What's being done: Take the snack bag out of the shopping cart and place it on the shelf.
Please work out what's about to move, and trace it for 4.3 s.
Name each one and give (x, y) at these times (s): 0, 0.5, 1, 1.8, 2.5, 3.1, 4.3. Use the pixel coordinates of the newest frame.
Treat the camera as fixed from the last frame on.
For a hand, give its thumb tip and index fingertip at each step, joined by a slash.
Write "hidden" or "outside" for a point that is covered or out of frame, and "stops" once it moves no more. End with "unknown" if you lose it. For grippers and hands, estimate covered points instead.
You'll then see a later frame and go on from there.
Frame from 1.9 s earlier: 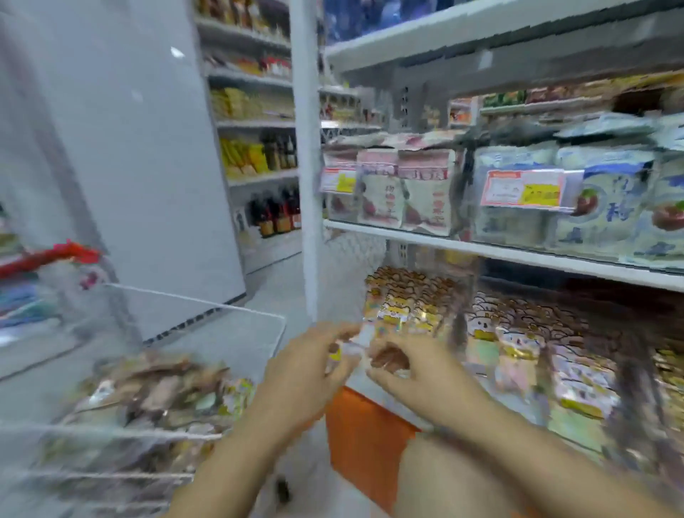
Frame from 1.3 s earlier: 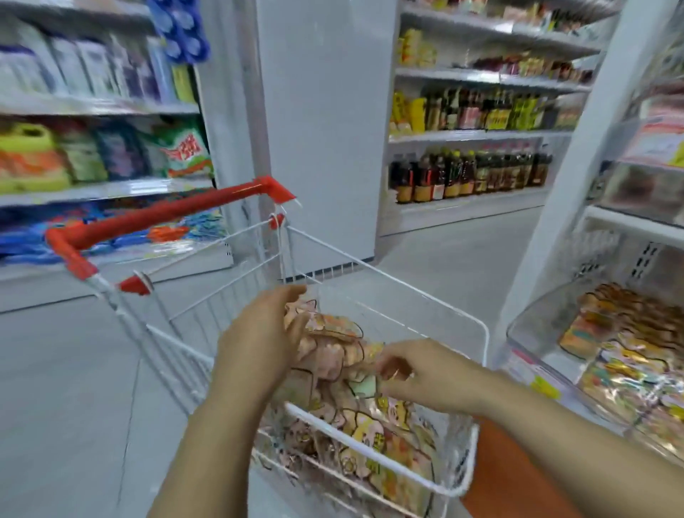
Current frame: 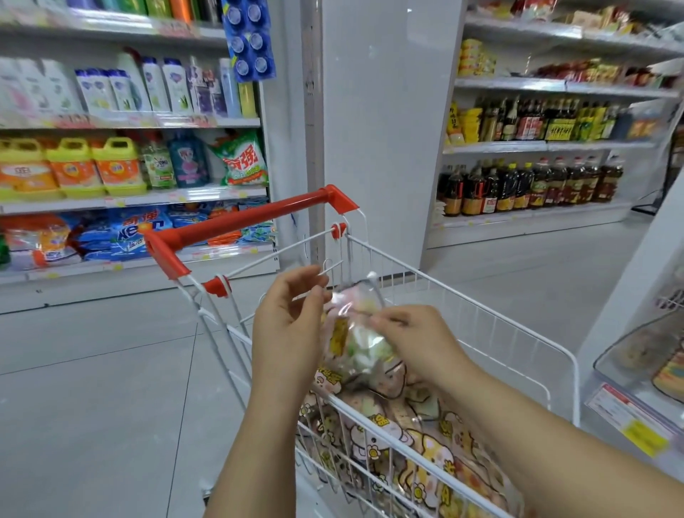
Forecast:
bunch of yellow-cat marshmallow bags: (355, 336) (468, 329) (532, 343) outside hidden hidden hidden
left hand: (317, 287)/(324, 269) (484, 328)/(462, 320) (529, 330)/(519, 310) outside unknown
right hand: (365, 318)/(359, 323) (503, 342)/(481, 338) (529, 364)/(549, 283) outside unknown

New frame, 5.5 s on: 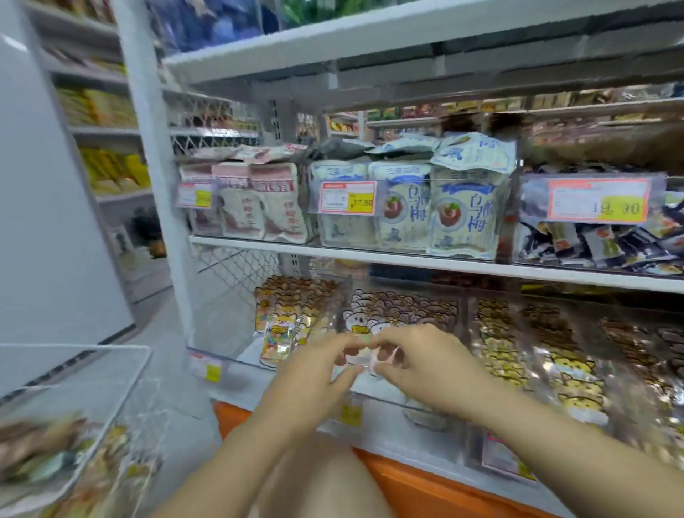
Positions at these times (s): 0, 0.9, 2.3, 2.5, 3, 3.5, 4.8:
bunch of orange-fox colorful candy bags: hidden outside outside outside outside (31, 367) (244, 311)
left hand: (361, 367)/(370, 347) outside outside outside (57, 345)/outside (34, 368)/(33, 355) (241, 344)/(226, 292)
right hand: (374, 364)/(367, 347) outside outside outside (8, 393)/outside (34, 380)/(87, 342) (244, 327)/(256, 300)

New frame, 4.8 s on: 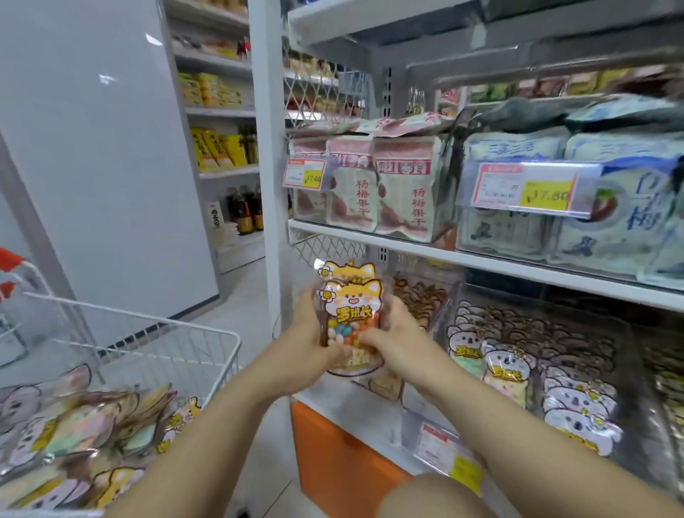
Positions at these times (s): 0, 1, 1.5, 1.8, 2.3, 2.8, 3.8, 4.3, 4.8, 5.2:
bunch of orange-fox colorful candy bags: (351, 315) (338, 316) (337, 318) (342, 318) (345, 317) (339, 317) (339, 319) stops
left hand: (344, 353)/(331, 289) (329, 346)/(326, 293) (335, 350)/(323, 294) (326, 337)/(322, 297) (330, 335)/(324, 325) (350, 349)/(331, 318) (353, 366)/(348, 350) (364, 370)/(360, 373) (381, 390)/(374, 357) (381, 374)/(378, 347)
right hand: (350, 335)/(362, 302) (340, 335)/(346, 301) (333, 336)/(336, 306) (335, 328)/(340, 308) (337, 319)/(346, 287) (329, 292)/(343, 284) (375, 355)/(392, 338) (387, 381)/(385, 342) (413, 349)/(413, 329) (394, 350)/(411, 325)

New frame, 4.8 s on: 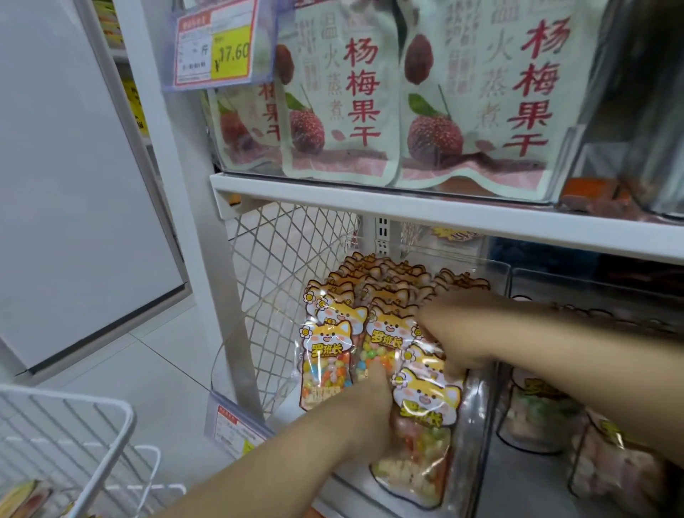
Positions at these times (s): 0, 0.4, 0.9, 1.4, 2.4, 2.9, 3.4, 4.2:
bunch of orange-fox colorful candy bags: (327, 358) (327, 358) (324, 348) (337, 354) (333, 341) (328, 342) (333, 344) (305, 389)
left hand: (402, 455)/(385, 394) (397, 418)/(388, 372) (329, 399)/(318, 364) (335, 398)/(329, 352) (324, 391)/(355, 351) (324, 403)/(352, 362) (331, 409)/(351, 372) (284, 439)/(305, 360)
right hand: (448, 382)/(442, 345) (419, 387)/(440, 340) (374, 368)/(359, 317) (336, 324)/(325, 297) (359, 319)/(354, 307) (360, 335)/(357, 320) (425, 418)/(390, 412) (337, 451)/(309, 407)

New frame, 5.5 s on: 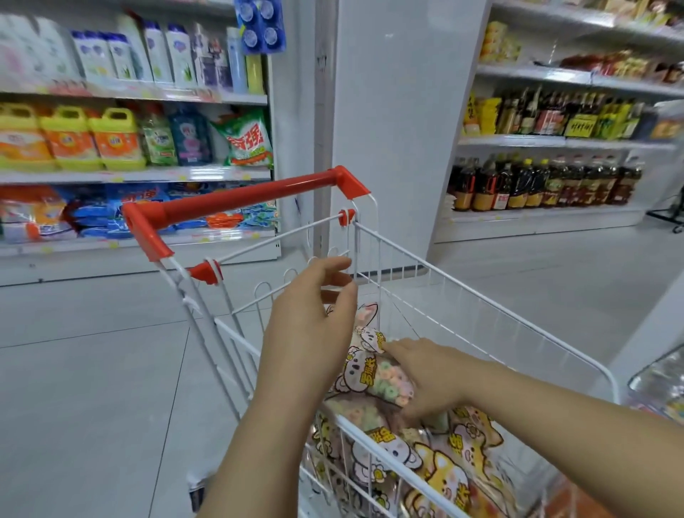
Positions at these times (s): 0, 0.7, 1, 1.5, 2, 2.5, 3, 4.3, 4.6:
bunch of koala ring-candy bags: (376, 374) (389, 264) (371, 280) (368, 277) (297, 254) (338, 257) (335, 266) (681, 362) outside
single koala ring-candy bag: hidden hidden hidden (383, 361) (361, 353) (399, 294) (375, 283) outside outside
left hand: (353, 280)/(358, 258) (413, 289)/(383, 262) (373, 276)/(379, 261) (395, 270)/(375, 259) (305, 246)/(227, 219) (354, 274)/(299, 211) (386, 293)/(312, 220) outside/(567, 256) outside
right hand: (401, 422)/(383, 350) (399, 288)/(397, 273) (397, 286)/(370, 272) (389, 273)/(379, 223) (377, 371)/(360, 346) (412, 268)/(400, 241) (416, 246)/(392, 247) outside outside

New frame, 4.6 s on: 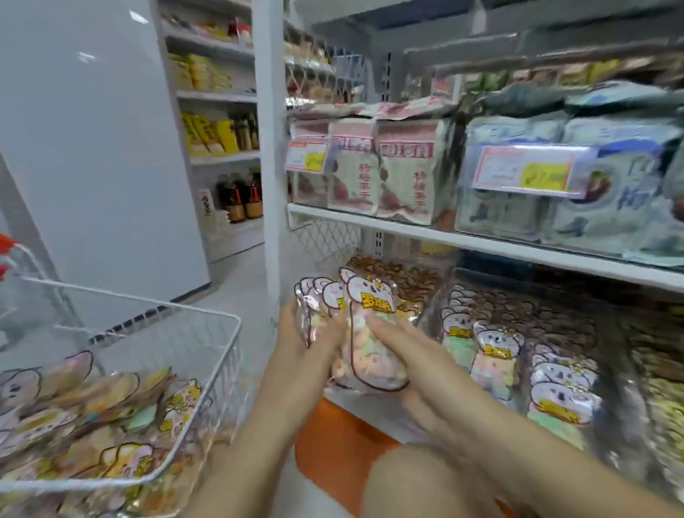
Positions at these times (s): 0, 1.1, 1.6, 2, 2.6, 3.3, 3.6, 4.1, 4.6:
bunch of koala ring-candy bags: (323, 315) (486, 361) (498, 367) (504, 370) (496, 363) (503, 400) hidden hidden hidden
single koala ring-candy bag: (374, 331) (478, 401) (493, 410) (497, 415) (485, 403) (503, 422) hidden hidden hidden
left hand: (348, 314)/(327, 292) (473, 414)/(459, 343) (495, 408)/(462, 348) (495, 411)/(463, 354) (484, 398)/(473, 354) (439, 358)/(444, 314) (240, 340)/(246, 303) outside outside
right hand: (364, 323)/(354, 314) (527, 393)/(539, 385) (572, 450)/(531, 430) (584, 439)/(566, 442) (557, 451)/(514, 428) (470, 388)/(450, 366) (285, 382)/(280, 373) (108, 399)/(105, 391) (105, 420)/(138, 375)

